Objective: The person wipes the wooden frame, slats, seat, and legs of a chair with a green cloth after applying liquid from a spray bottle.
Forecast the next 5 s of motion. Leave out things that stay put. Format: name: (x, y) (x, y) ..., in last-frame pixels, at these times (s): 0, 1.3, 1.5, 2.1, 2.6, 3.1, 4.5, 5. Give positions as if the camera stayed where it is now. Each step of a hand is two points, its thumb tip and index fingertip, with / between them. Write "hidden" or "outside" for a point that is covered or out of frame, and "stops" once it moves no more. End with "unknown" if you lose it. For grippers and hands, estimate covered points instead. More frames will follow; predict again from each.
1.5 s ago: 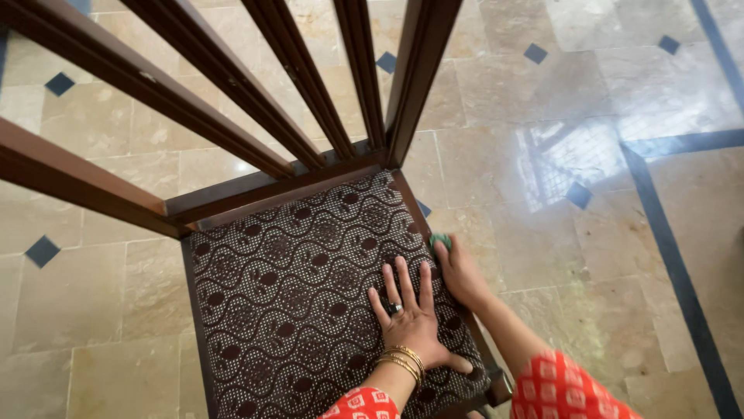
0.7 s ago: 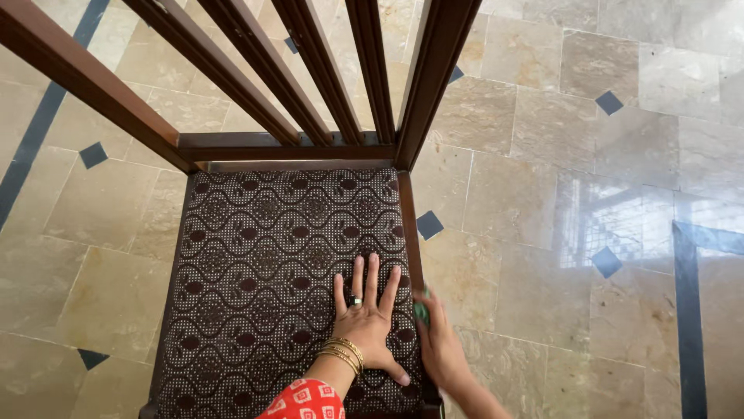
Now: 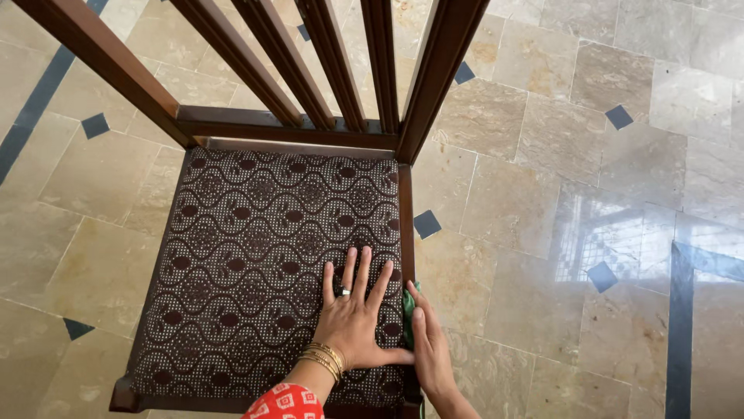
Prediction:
green cloth: (409, 303) (417, 185) (418, 260) (416, 318) (415, 377) (416, 392) (419, 215) (412, 266)
left hand: (412, 358)/(387, 258) (401, 312)/(395, 265) (396, 313)/(392, 266) (395, 337)/(387, 294) (394, 340)/(387, 295) (396, 342)/(389, 297) (391, 310)/(390, 282) (392, 312)/(394, 274)
right hand: (417, 307)/(414, 280) (417, 190)/(413, 198) (418, 269)/(416, 267) (419, 327)/(421, 310) (419, 382)/(422, 370) (423, 402)/(431, 380) (421, 222)/(420, 213) (412, 274)/(405, 269)

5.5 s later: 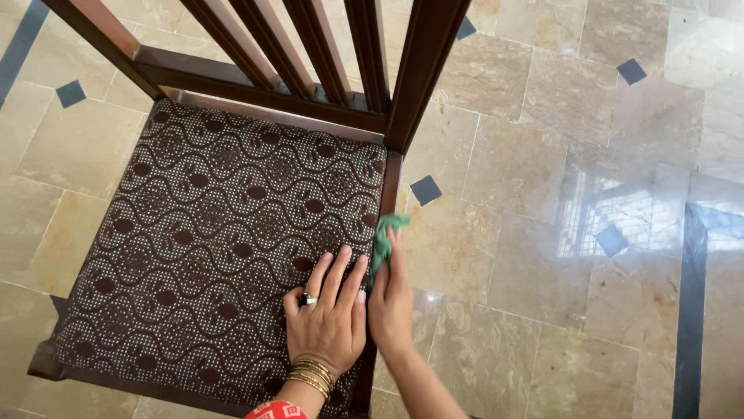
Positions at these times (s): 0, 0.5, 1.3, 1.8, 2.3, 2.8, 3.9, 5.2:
green cloth: (386, 237) (398, 173) (404, 241) hidden hidden hidden hidden (396, 368)
left hand: (360, 297)/(362, 257) (364, 292)/(365, 252) (392, 315)/(377, 268) (393, 311)/(381, 268) (390, 313)/(379, 270) (392, 318)/(384, 279) (387, 313)/(377, 270) (374, 373)/(371, 332)
right hand: (383, 265)/(391, 230) (399, 185)/(408, 169) (407, 236)/(406, 232) (377, 230)/(381, 217) (371, 246)/(379, 224) (384, 209)/(378, 202) (378, 239)/(381, 225) (392, 378)/(392, 346)

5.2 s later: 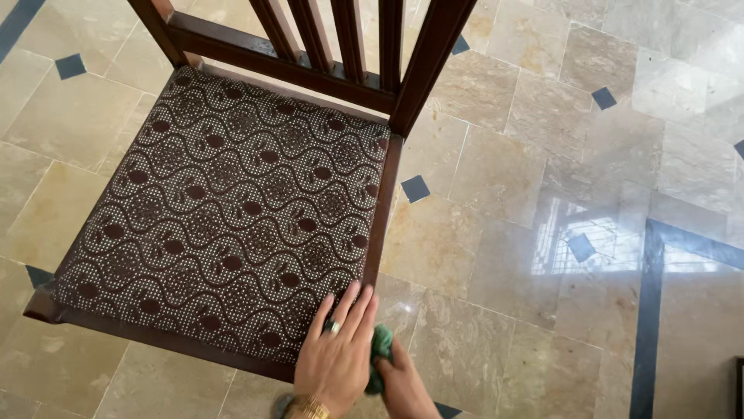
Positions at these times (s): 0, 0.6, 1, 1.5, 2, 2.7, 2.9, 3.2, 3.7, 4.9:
green cloth: (380, 349) hidden hidden hidden hidden (290, 411) (263, 404) (276, 415) (246, 400) (84, 341)
left hand: (369, 334)/(369, 298) (381, 335)/(373, 325) (377, 346)/(368, 340) (375, 336)/(369, 327) (376, 340)/(372, 332) (283, 406)/(276, 392) (251, 413)/(245, 404) (260, 402)/(241, 395) (243, 400)/(227, 392) (86, 344)/(105, 336)
right hand: (376, 357)/(377, 329) (341, 327)/(346, 301) (336, 323)/(341, 300) (354, 336)/(356, 318) (394, 350)/(382, 341) (231, 386)/(232, 357) (194, 352)/(199, 317) (185, 360)/(180, 322) (186, 360)/(174, 324) (184, 360)/(180, 318)

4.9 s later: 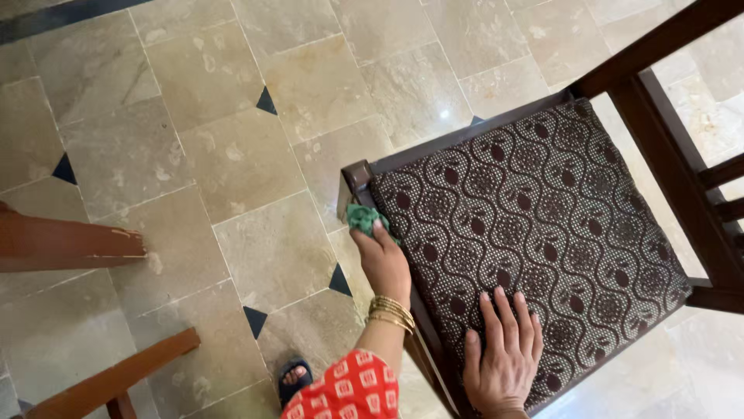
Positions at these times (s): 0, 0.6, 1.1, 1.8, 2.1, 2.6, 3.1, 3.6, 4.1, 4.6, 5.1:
green cloth: (367, 220) (364, 214) (401, 294) (377, 253) (349, 186) (368, 151) (364, 167) (333, 238) (335, 256) (388, 300) hidden
left hand: (379, 229)/(371, 226) (376, 222)/(369, 218) (415, 298)/(386, 283) (391, 257)/(366, 241) (361, 193)/(330, 174) (369, 151)/(358, 153) (363, 178)/(359, 151) (340, 230)/(328, 219) (273, 224)/(327, 211) (335, 245)/(392, 223) unknown
right hand: (473, 331)/(486, 297) (470, 334)/(469, 299) (402, 210)/(400, 173) (395, 193)/(394, 158) (394, 191)/(396, 156) (395, 192)/(397, 157) (395, 192)/(397, 156) (391, 195)/(397, 159) (376, 235)/(340, 226) (363, 374)/(422, 222) unknown

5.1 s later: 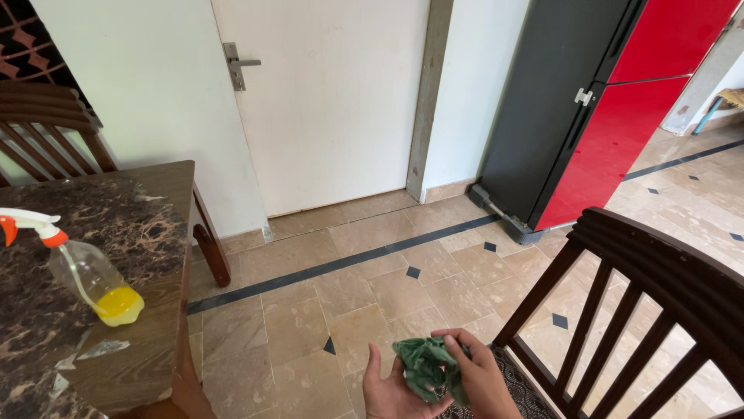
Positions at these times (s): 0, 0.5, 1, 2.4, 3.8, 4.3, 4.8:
green cloth: (428, 367) (417, 358) (380, 312) (143, 302) (89, 299) (242, 283) (405, 320)
clear spray bottle with white and orange trigger: (88, 275) (88, 275) (88, 275) (88, 275) (129, 279) (282, 321) (447, 405)
left hand: (373, 344)/(420, 344) (377, 351)/(427, 342) (348, 322)/(372, 315) (102, 299)/(133, 282) (47, 300)/(65, 283) (220, 273)/(237, 261) (382, 294)/(416, 301)
right hand: (448, 337)/(431, 337) (435, 347)/(441, 340) (391, 331)/(387, 303) (151, 278)/(143, 254) (117, 274)/(106, 236) (275, 294)/(265, 253) (436, 378)/(426, 355)

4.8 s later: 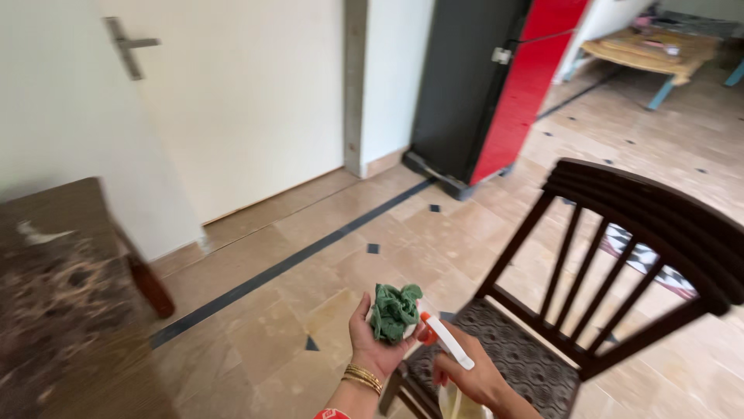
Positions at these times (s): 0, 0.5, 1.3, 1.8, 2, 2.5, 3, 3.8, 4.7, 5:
green cloth: (394, 312) (505, 324) (538, 325) (533, 330) (530, 335) (538, 321) (529, 327) (524, 332) (490, 313) (465, 303)
clear spray bottle with white and orange trigger: (458, 384) (556, 404) (585, 405) (578, 408) (569, 416) (572, 415) (579, 413) (572, 415) (528, 401) (504, 388)
left hand: (366, 292)/(400, 290) (489, 299)/(504, 298) (518, 298)/(541, 301) (530, 307)/(532, 320) (526, 322)/(530, 321) (524, 289)/(541, 299) (525, 329)/(528, 317) (516, 323)/(522, 321) (468, 283)/(495, 284) (445, 279)/(468, 274)
right hand: (441, 362)/(424, 342) (531, 376)/(524, 372) (566, 366)/(559, 387) (558, 373)/(556, 385) (547, 380)/(549, 402) (549, 369)/(555, 407) (554, 361)/(555, 388) (547, 363)/(551, 398) (500, 353)/(515, 392) (477, 343)/(487, 374)

